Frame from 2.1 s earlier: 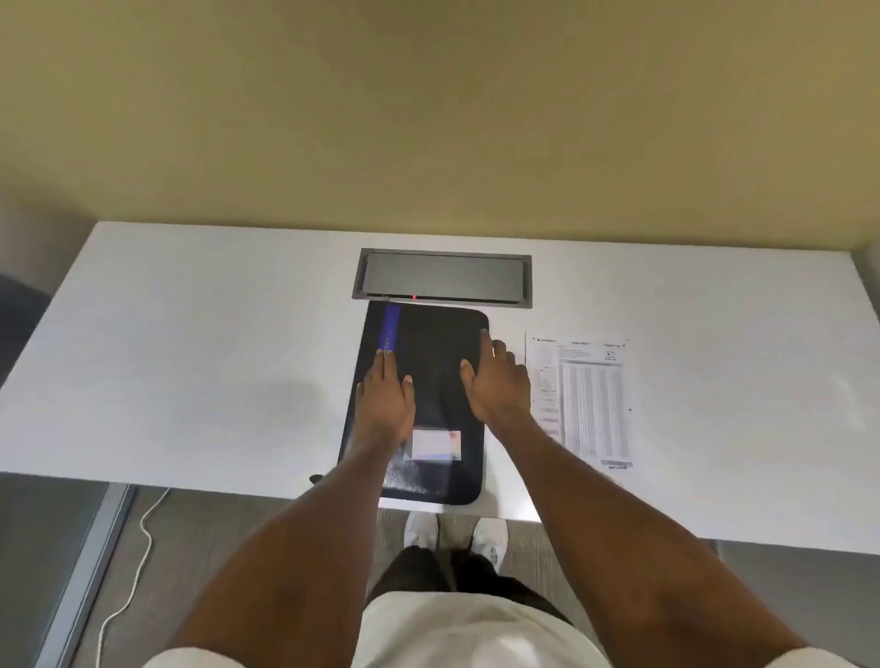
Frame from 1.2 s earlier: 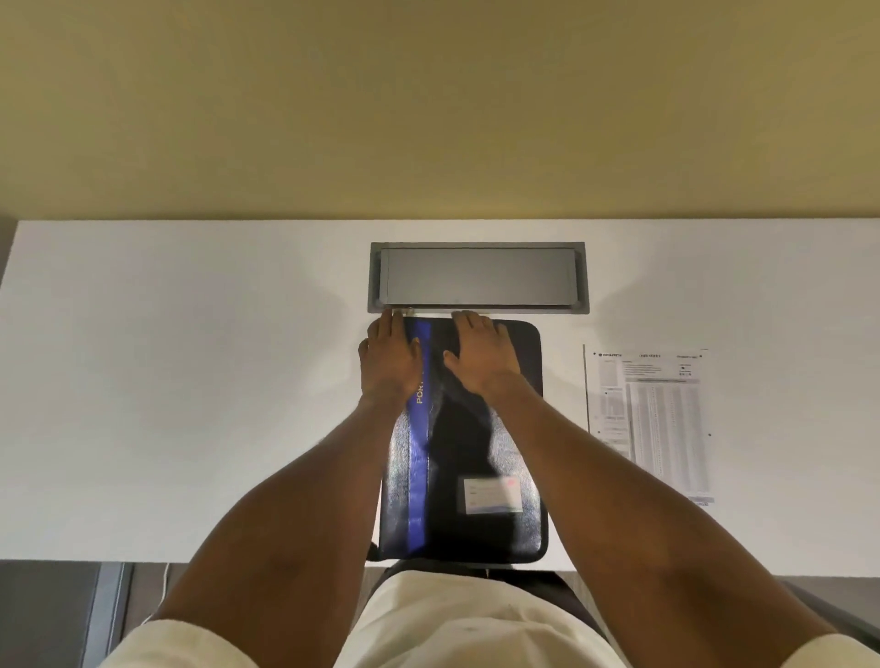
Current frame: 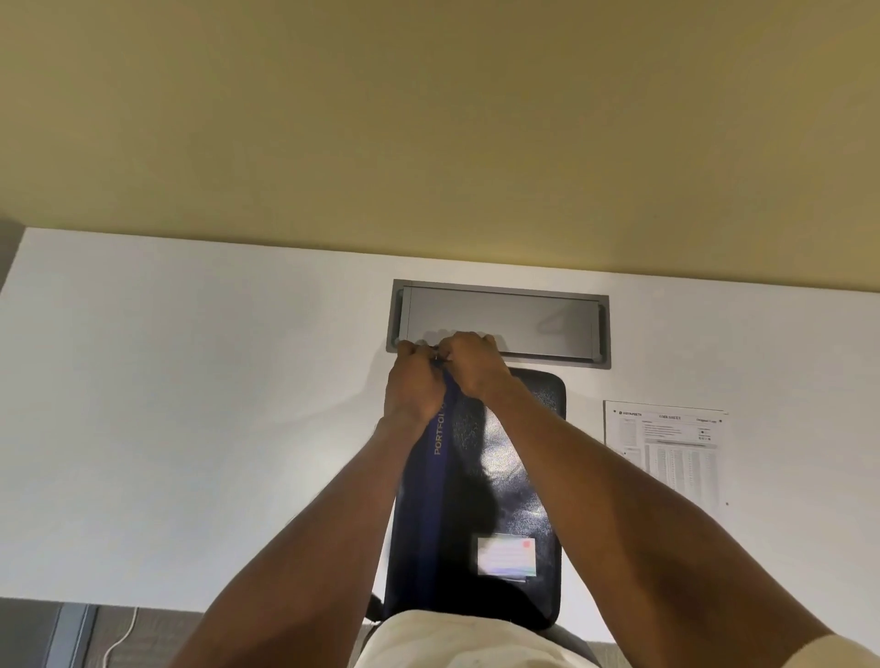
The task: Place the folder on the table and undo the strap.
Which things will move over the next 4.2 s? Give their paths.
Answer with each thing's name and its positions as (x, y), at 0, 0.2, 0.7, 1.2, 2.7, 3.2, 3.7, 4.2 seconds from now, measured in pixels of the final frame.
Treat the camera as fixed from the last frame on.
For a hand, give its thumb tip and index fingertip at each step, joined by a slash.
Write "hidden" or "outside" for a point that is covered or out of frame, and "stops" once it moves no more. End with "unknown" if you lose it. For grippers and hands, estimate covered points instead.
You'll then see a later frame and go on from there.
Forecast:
left hand: (426, 365)/(434, 359) (433, 364)/(438, 355) (429, 366)/(436, 355) (423, 365)/(433, 353) (427, 364)/(428, 366) (497, 466)/(497, 414) (513, 627)/(527, 540) (514, 606)/(528, 527)
right hand: (449, 358)/(444, 361) (452, 357)/(449, 362) (454, 351)/(441, 356) (454, 351)/(450, 352) (583, 452)/(580, 454) (582, 446)/(569, 445) (583, 459)/(570, 458) (587, 480)/(576, 477)

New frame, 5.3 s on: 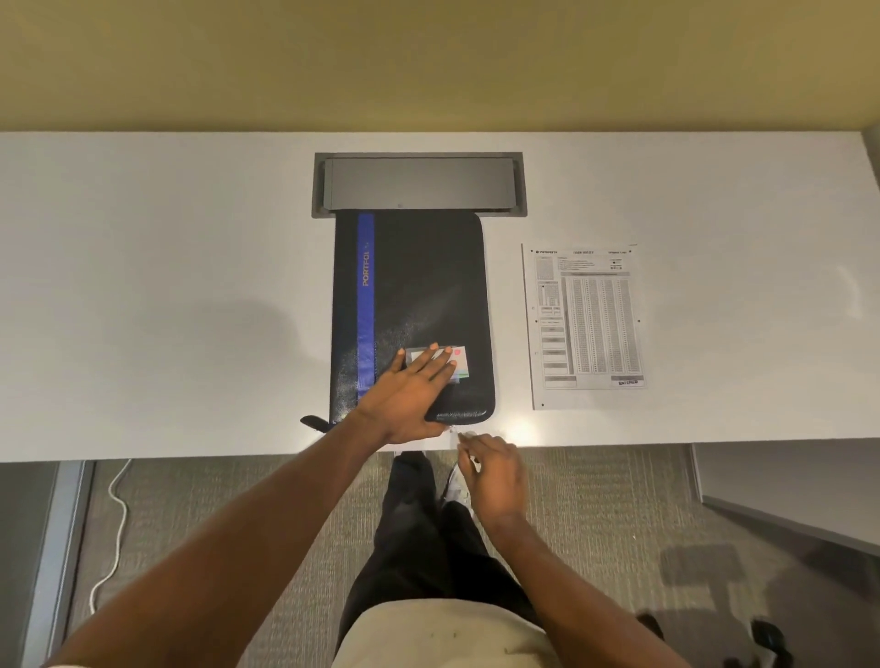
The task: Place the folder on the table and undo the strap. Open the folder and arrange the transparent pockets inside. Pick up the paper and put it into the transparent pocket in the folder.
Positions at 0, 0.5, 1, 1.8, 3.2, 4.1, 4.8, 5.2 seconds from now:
black zip portfolio folder with blue stripe: (411, 315) (413, 319) (409, 323) (369, 329) (324, 338) stops
left hand: (449, 425)/(450, 359) (453, 425)/(455, 362) (433, 425)/(502, 381) (289, 371)/(289, 369) (192, 383)/(175, 381) (514, 312)/(497, 284) (568, 336)/(527, 317) (565, 325)/(548, 335)
right hand: (461, 456)/(460, 441) (368, 485)/(372, 488) (421, 481)/(420, 476) (455, 407)/(443, 362) (451, 400)/(439, 359) (599, 316)/(622, 281) (633, 338)/(647, 332) (636, 340)/(650, 337)

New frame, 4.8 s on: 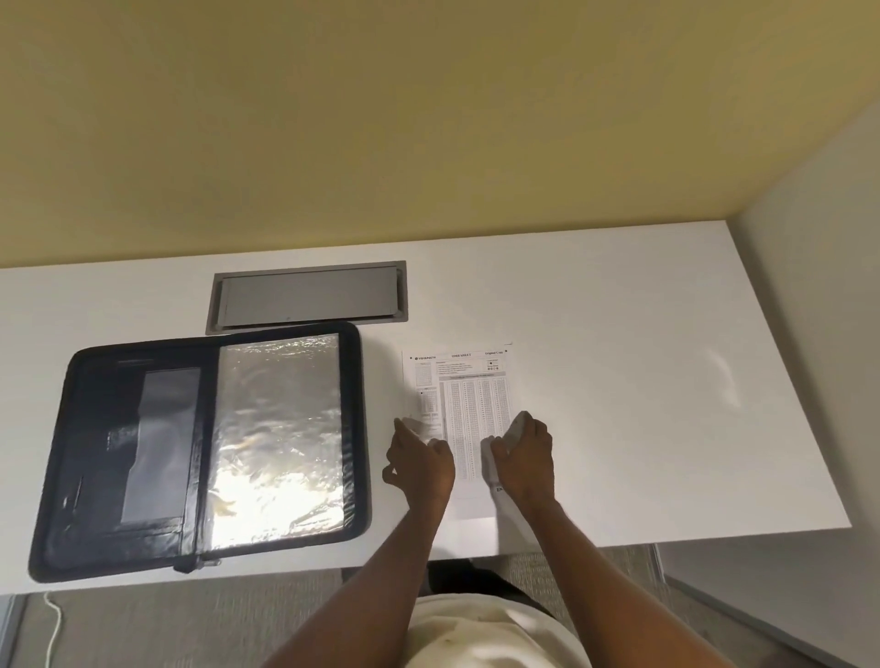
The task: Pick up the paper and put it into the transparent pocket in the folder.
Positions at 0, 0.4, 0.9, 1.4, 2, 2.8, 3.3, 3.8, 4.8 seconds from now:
stack of printed white answer sheets: (462, 431) (460, 438) (460, 439) (473, 412) (468, 389) (473, 404) (476, 404) (419, 406) (343, 395)
left hand: (436, 442)/(400, 422) (432, 431)/(422, 439) (417, 440)/(423, 427) (410, 406)/(419, 393) (432, 400)/(429, 375) (438, 423)/(431, 398) (439, 428)/(428, 402) (391, 425)/(396, 398) (210, 374)/(200, 333)
right hand: (497, 441)/(516, 432) (501, 443)/(517, 438) (501, 447)/(516, 441) (502, 401)/(498, 387) (498, 399)/(500, 386) (497, 422)/(500, 406) (497, 426)/(499, 412) (464, 406)/(458, 396) (372, 398)/(369, 391)

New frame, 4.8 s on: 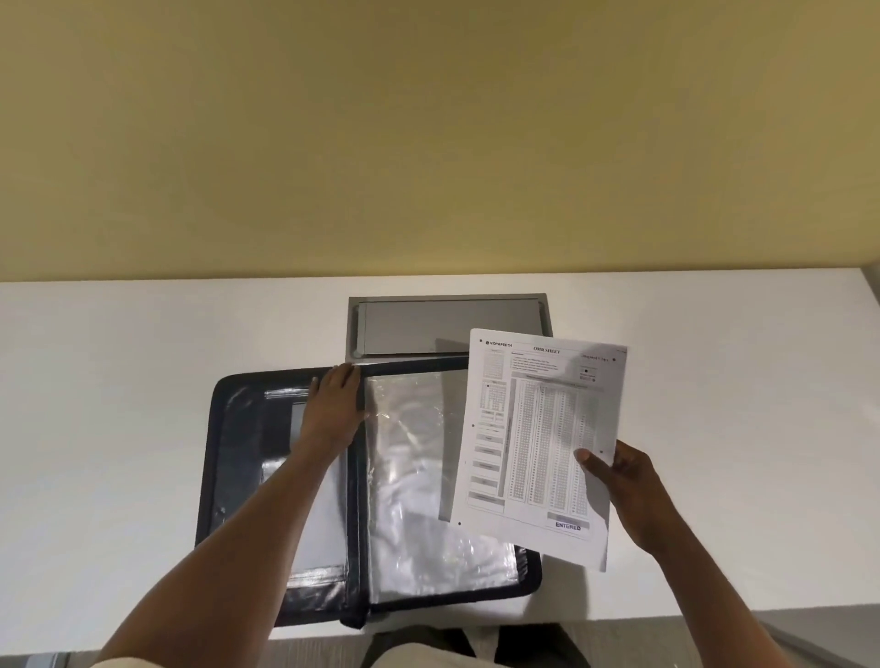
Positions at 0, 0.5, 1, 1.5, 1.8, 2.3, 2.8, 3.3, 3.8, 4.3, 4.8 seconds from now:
black zip portfolio folder with blue stripe: (360, 489) (372, 512) (371, 513) (372, 513) (372, 513) (372, 512) (372, 508) (374, 499) stops
stack of printed white answer sheets: (536, 443) (535, 454) (556, 447) (556, 424) (551, 386) (467, 308) (424, 342) (412, 329) (414, 336) (423, 344) (435, 354)
left hand: (367, 408)/(355, 363) (385, 428)/(376, 385) (397, 404)/(401, 404) (414, 417)/(415, 410) (417, 408)/(418, 413) (434, 426)/(439, 418) (438, 424)/(442, 416) (482, 423)/(486, 417) (497, 408)/(499, 413) (505, 426)/(508, 427) (492, 422)/(503, 424)
right hand: (582, 452)/(570, 443) (576, 467)/(565, 455) (596, 468)/(586, 456) (597, 445)/(588, 432) (590, 408)/(583, 399) (523, 311)/(515, 305) (466, 329)/(467, 331) (452, 324)/(449, 315) (449, 328)/(448, 319) (455, 336)/(453, 323) (466, 347)/(468, 339)

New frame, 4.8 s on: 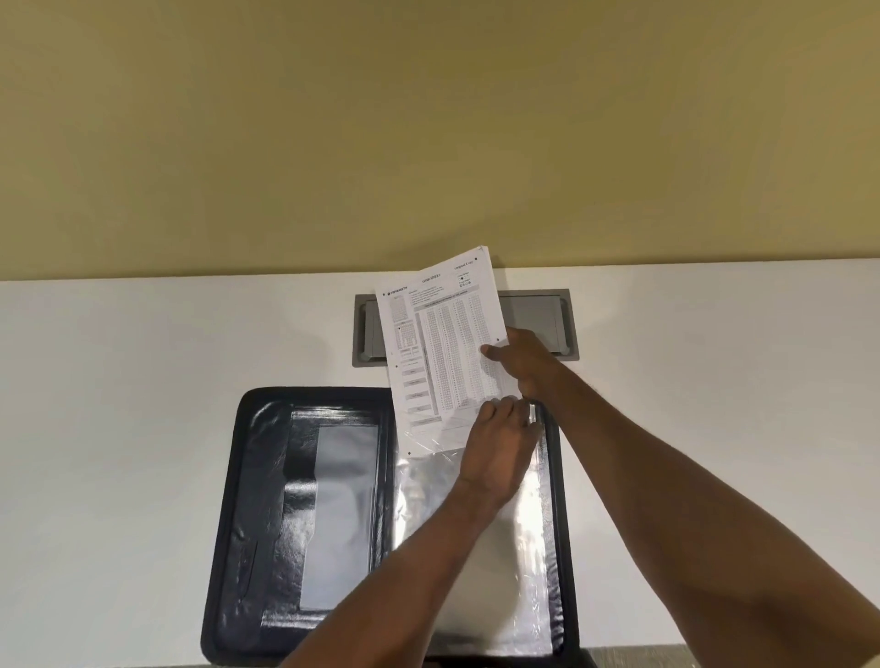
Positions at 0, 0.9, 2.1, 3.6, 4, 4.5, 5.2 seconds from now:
black zip portfolio folder with blue stripe: (388, 518) (388, 517) (393, 504) (393, 501) (394, 505) (394, 506) (410, 491)
stack of printed white answer sheets: (448, 357) (459, 387) (464, 427) (476, 507) (480, 515) (478, 520) (493, 494)
left hand: (512, 435)/(524, 436) (527, 409)/(533, 414) (534, 399)/(533, 402) (519, 405)/(517, 414) (434, 401)/(438, 384) (420, 388)/(426, 380) (424, 386)/(429, 366)
right hand: (483, 350)/(485, 340) (513, 374)/(511, 370) (517, 348)/(518, 347) (476, 396)/(488, 394) (499, 403)/(512, 390) (556, 397)/(541, 400) (557, 383)/(554, 366)

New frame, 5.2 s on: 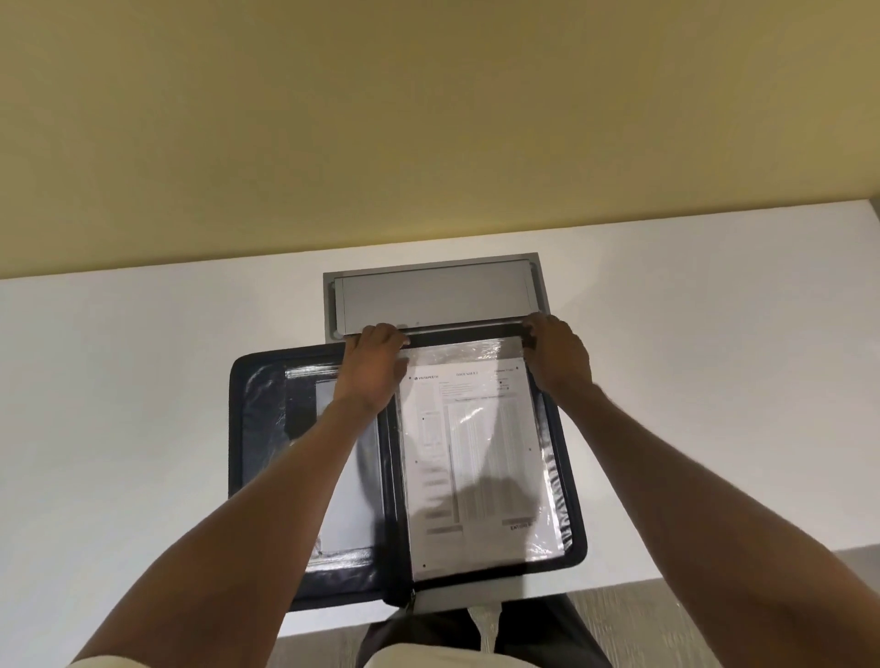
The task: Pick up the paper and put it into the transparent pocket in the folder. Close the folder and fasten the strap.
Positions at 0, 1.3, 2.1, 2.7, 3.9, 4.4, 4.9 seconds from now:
black zip portfolio folder with blue stripe: (395, 464) (397, 476) (411, 479) (451, 507) (509, 460) (520, 464) (512, 466)
left hand: (401, 360)/(404, 340) (268, 424)/(233, 409) (236, 396)/(223, 408) (331, 319)/(314, 321) (532, 543)/(525, 476) (491, 564)/(484, 514) (442, 620)/(436, 594)
right hand: (533, 346)/(529, 330) (528, 533)/(539, 487) (542, 531)/(550, 482) (342, 636)/(374, 523) (587, 539)/(599, 474) (544, 571)/(539, 528) (460, 626)/(469, 602)

